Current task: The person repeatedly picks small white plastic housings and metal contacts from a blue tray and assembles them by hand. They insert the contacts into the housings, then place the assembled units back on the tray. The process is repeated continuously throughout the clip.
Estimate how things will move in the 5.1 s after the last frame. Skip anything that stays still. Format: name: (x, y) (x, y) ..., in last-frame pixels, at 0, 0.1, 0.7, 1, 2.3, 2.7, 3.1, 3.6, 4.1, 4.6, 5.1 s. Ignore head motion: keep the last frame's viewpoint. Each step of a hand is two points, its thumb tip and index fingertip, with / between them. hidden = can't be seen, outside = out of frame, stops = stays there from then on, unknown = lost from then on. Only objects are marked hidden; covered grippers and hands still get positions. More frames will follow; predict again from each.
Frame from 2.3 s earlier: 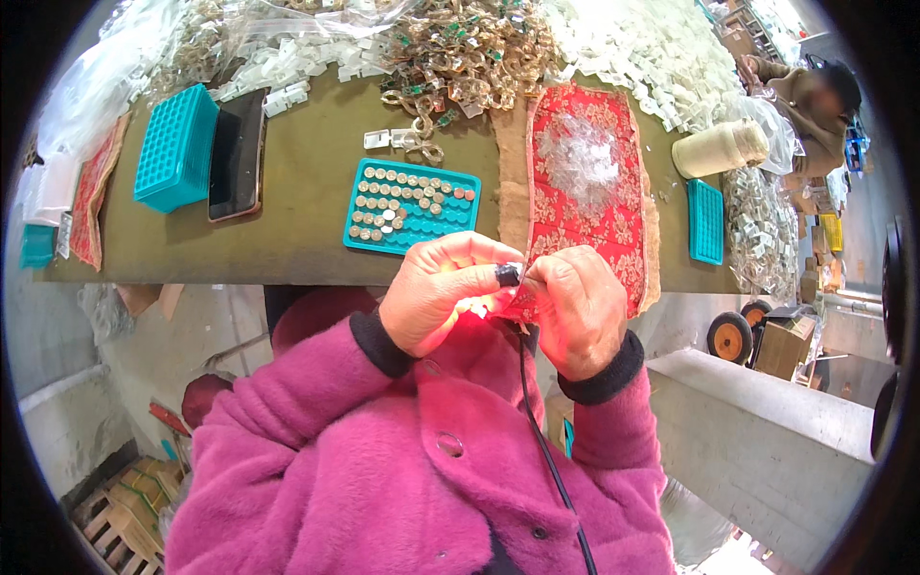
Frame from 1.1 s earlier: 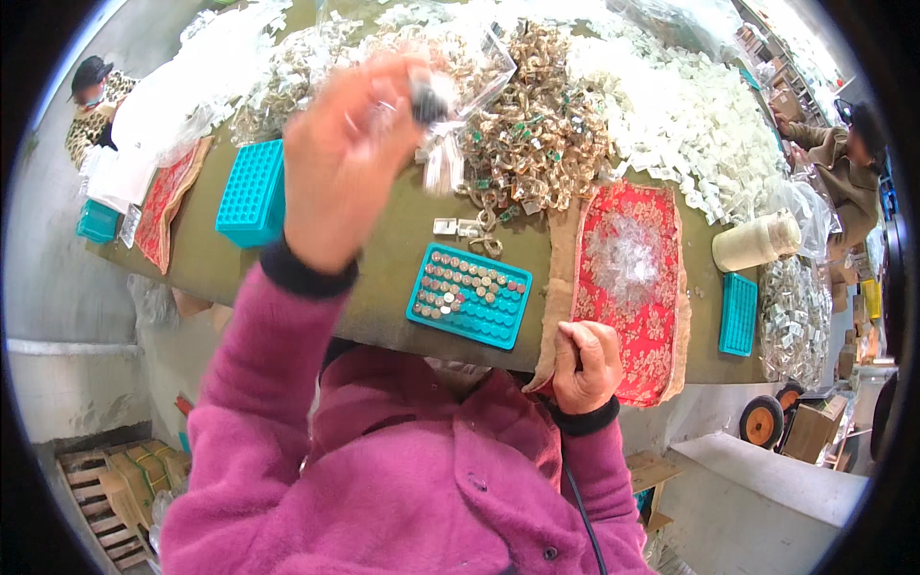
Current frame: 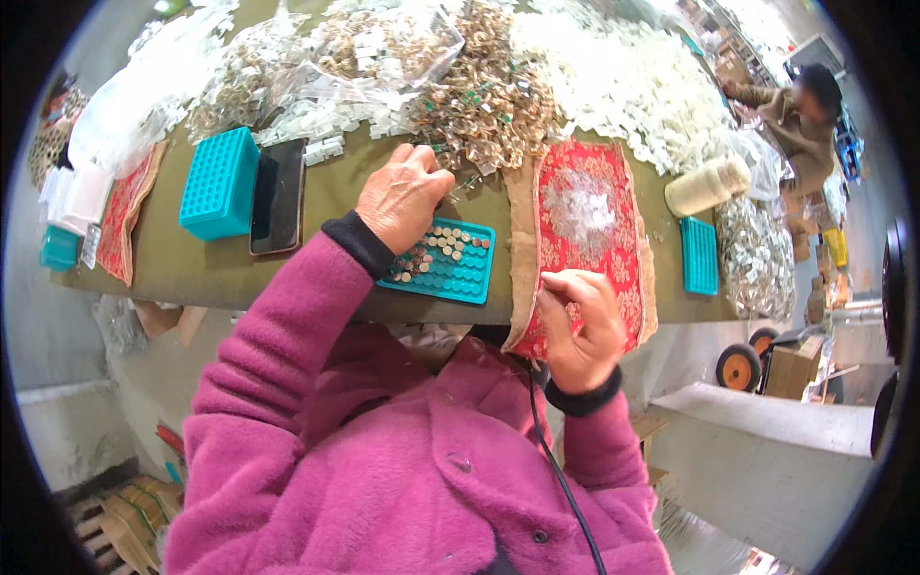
coiled copper LED wire with green board: hidden hidden (517, 328) (515, 351) (498, 347) (532, 315) (533, 314) (507, 347) (471, 363) (498, 363) (509, 340)
white hinged plastic housing: (418, 192) (418, 192) (418, 192) (418, 192) (418, 192) (430, 196) (442, 278) (456, 328) (442, 349) (449, 347) (451, 335)
left hand: (430, 191)/(440, 187) (432, 186)/(441, 188) (496, 326)/(509, 312) (491, 370)/(508, 337) (464, 341)/(471, 327) (411, 195)/(426, 184) (435, 291)/(449, 274) (461, 344)/(466, 309) (453, 367)/(462, 335) (455, 358)/(461, 327) (464, 352)/(463, 318)
right hand: (545, 294)/(551, 276) (572, 350)/(579, 338) (537, 311)/(537, 287) (522, 316)/(514, 299) (491, 335)/(490, 317) (529, 298)/(532, 289) (528, 298)/(532, 291) (480, 340)/(487, 328) (468, 371)/(467, 359) (481, 358)/(488, 349) (487, 338)/(493, 321)

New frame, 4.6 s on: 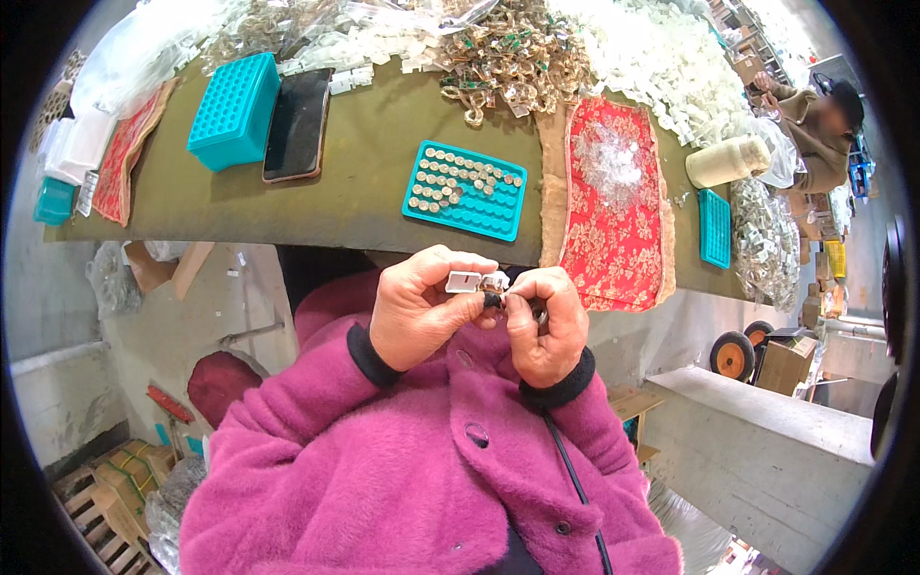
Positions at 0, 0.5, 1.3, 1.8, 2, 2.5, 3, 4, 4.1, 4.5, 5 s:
coiled copper LED wire with green board: (523, 306) (536, 279) (485, 253) (485, 270) (484, 278) (485, 281) (477, 284) (470, 291) (473, 292) stops
white hinged plastic housing: (477, 283) (480, 270) (438, 250) (466, 237) (471, 243) (474, 250) (475, 253) (467, 261) (472, 258) stops
silver button battery: (517, 181) (517, 181) (508, 179) (482, 229) (470, 253) (472, 263) (470, 264) (467, 270) (466, 270) (465, 272) (474, 267)
left hand: (483, 295)/(491, 262) (493, 289)/(494, 253) (445, 268)/(457, 248) (468, 269)/(480, 238) (472, 277)/(487, 247) (473, 280)/(489, 256) (470, 279)/(487, 252) (459, 285)/(474, 262) (460, 289)/(474, 269) (465, 280)/(478, 258) (468, 285)/(484, 255)
right hand: (508, 298)/(518, 288) (517, 276)/(523, 260) (516, 192)/(519, 178) (495, 266)/(491, 243) (489, 274)/(488, 245) (490, 271)/(495, 247) (483, 275)/(492, 264) (478, 286)/(485, 275) (481, 285)/(491, 267) (485, 280)/(492, 266) (491, 275)/(496, 259)

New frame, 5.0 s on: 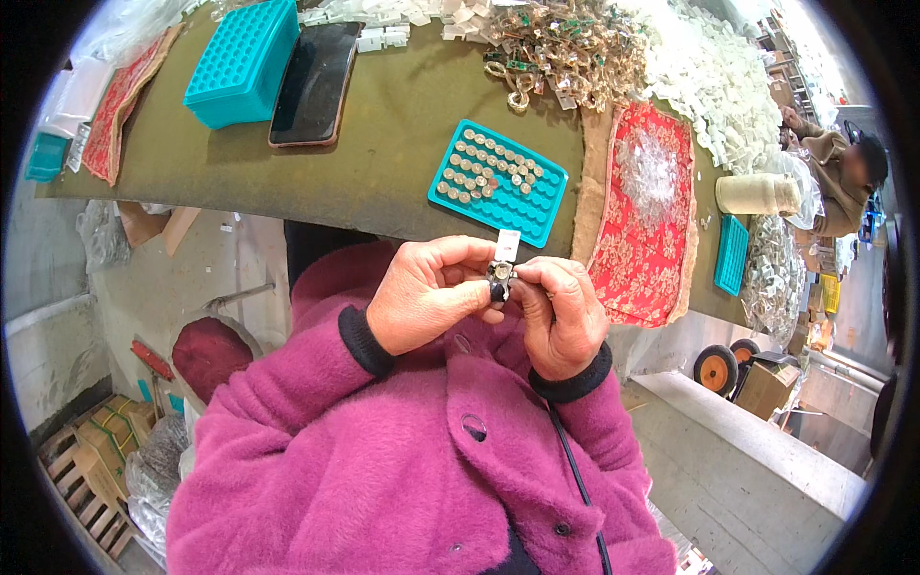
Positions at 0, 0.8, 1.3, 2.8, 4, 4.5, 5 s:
right hand: (517, 280)/(528, 266) (511, 285)/(522, 272) (509, 291)/(506, 264) (509, 301)/(520, 292) (514, 286)/(524, 274) (518, 283)/(527, 271) (516, 287)/(521, 265)

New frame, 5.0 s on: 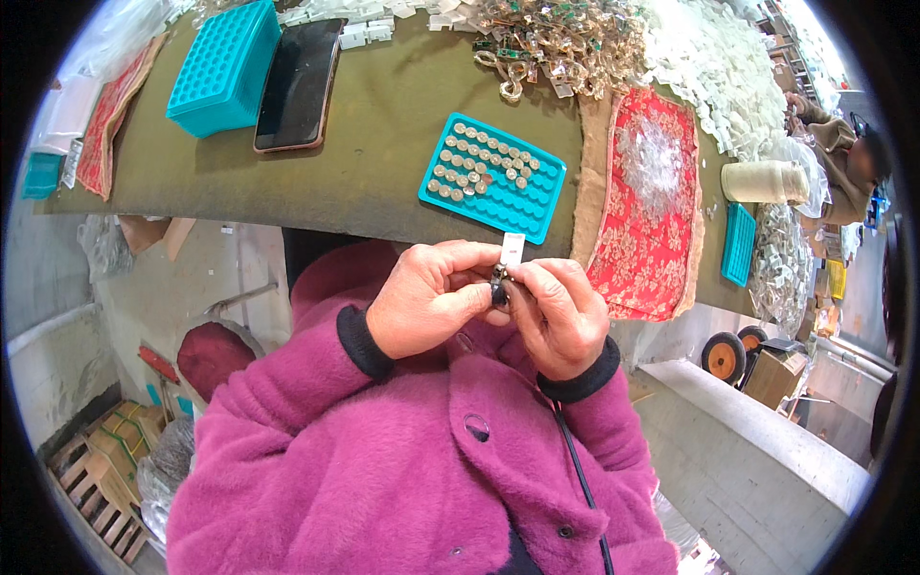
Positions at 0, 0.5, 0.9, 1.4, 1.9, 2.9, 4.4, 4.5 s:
white hinged plastic housing: (510, 256) (505, 268) (507, 267) (509, 267) (491, 265) (471, 239) (500, 269) (503, 265)
left hand: (494, 290)/(515, 258) (493, 298)/(510, 274) (494, 293)/(508, 267) (495, 295)/(511, 264) (484, 288)/(505, 268) (467, 262)/(484, 241) (491, 293)/(508, 281) (494, 294)/(508, 282)
right hand: (515, 286)/(518, 264) (513, 297)/(519, 282) (522, 296)/(529, 288) (528, 290)/(535, 270) (512, 299)/(521, 286) (530, 194)/(533, 187) (511, 288)/(507, 298) (526, 291)/(521, 294)

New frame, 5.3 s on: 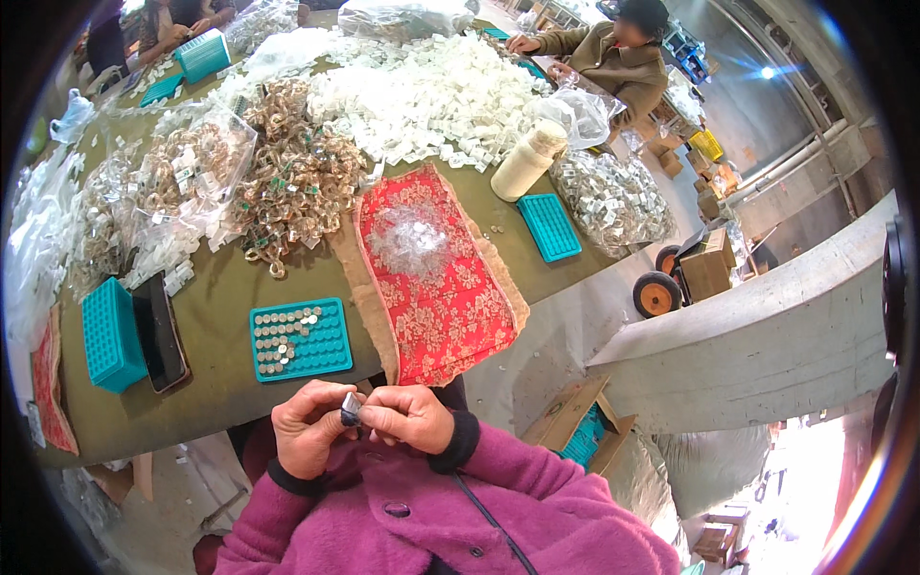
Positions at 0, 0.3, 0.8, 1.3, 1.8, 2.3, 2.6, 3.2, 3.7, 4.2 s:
coiled copper LED wire with green board: hidden hidden hidden (360, 421) (373, 426) (351, 443) (349, 446) (325, 446) stops
small clear plastic tab: hidden hidden hidden hidden (445, 276) (394, 337) (367, 391) (351, 401) (346, 404) hidden
left hand: (351, 413)/(350, 391) (340, 416)/(348, 395) (346, 424)/(342, 407) (342, 416)/(337, 401) (343, 409)/(328, 388) (353, 406)/(349, 383) (351, 417)/(355, 387) (324, 410)/(336, 391) (328, 408)/(339, 393) (337, 413)/(346, 399)
right hand: (365, 410)/(362, 428) (368, 404)/(366, 420) (348, 415)/(357, 428) (453, 279)/(456, 270) (452, 280)/(452, 274) (409, 342)/(400, 335) (375, 396)/(371, 391) (361, 404)/(356, 396) (358, 404)/(351, 399) (364, 411)/(360, 405)

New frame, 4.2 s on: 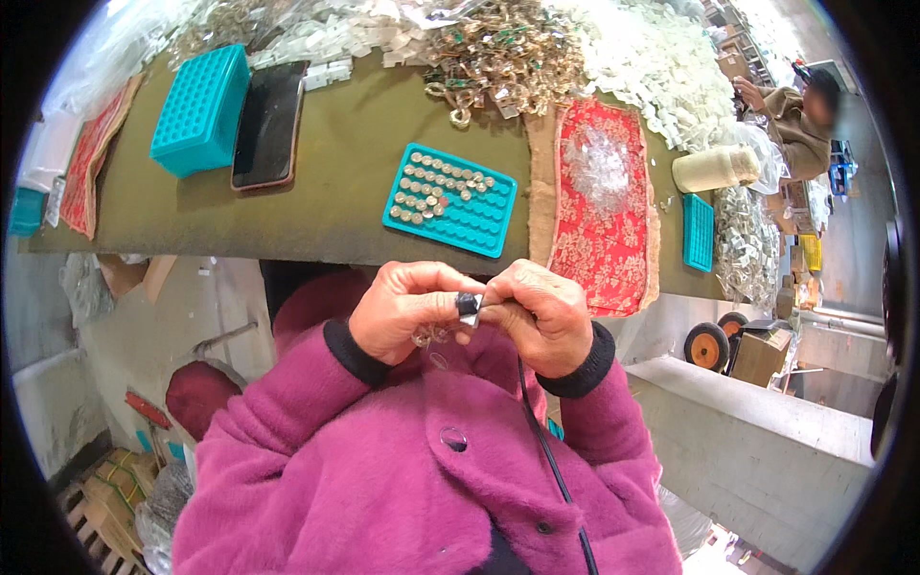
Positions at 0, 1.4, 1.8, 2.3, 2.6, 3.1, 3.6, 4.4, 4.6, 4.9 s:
coiled copper LED wire with green board: hidden (581, 202) (570, 227) (572, 241) (581, 248) (568, 249) (559, 249) (558, 257) (567, 251) (587, 245)
tangled bunch of copper LED wires: hidden (543, 134) (536, 170) (547, 168) stops
left hand: (463, 301)/(478, 289) (493, 249)/(511, 227) (522, 260)/(529, 206) (512, 245)/(539, 189) (516, 240)/(542, 215) (524, 242)/(544, 226) (523, 261)/(539, 237) (528, 237)/(537, 232) (523, 206)/(535, 188) (522, 221)/(552, 182)
right hand: (489, 310)/(493, 303) (590, 217)/(600, 225) (579, 238)/(590, 241) (581, 246)/(592, 226) (579, 252)/(588, 233) (561, 257)/(573, 233) (567, 251)/(571, 240) (570, 254)/(569, 246) (586, 246)/(584, 238) (600, 246)/(597, 238)

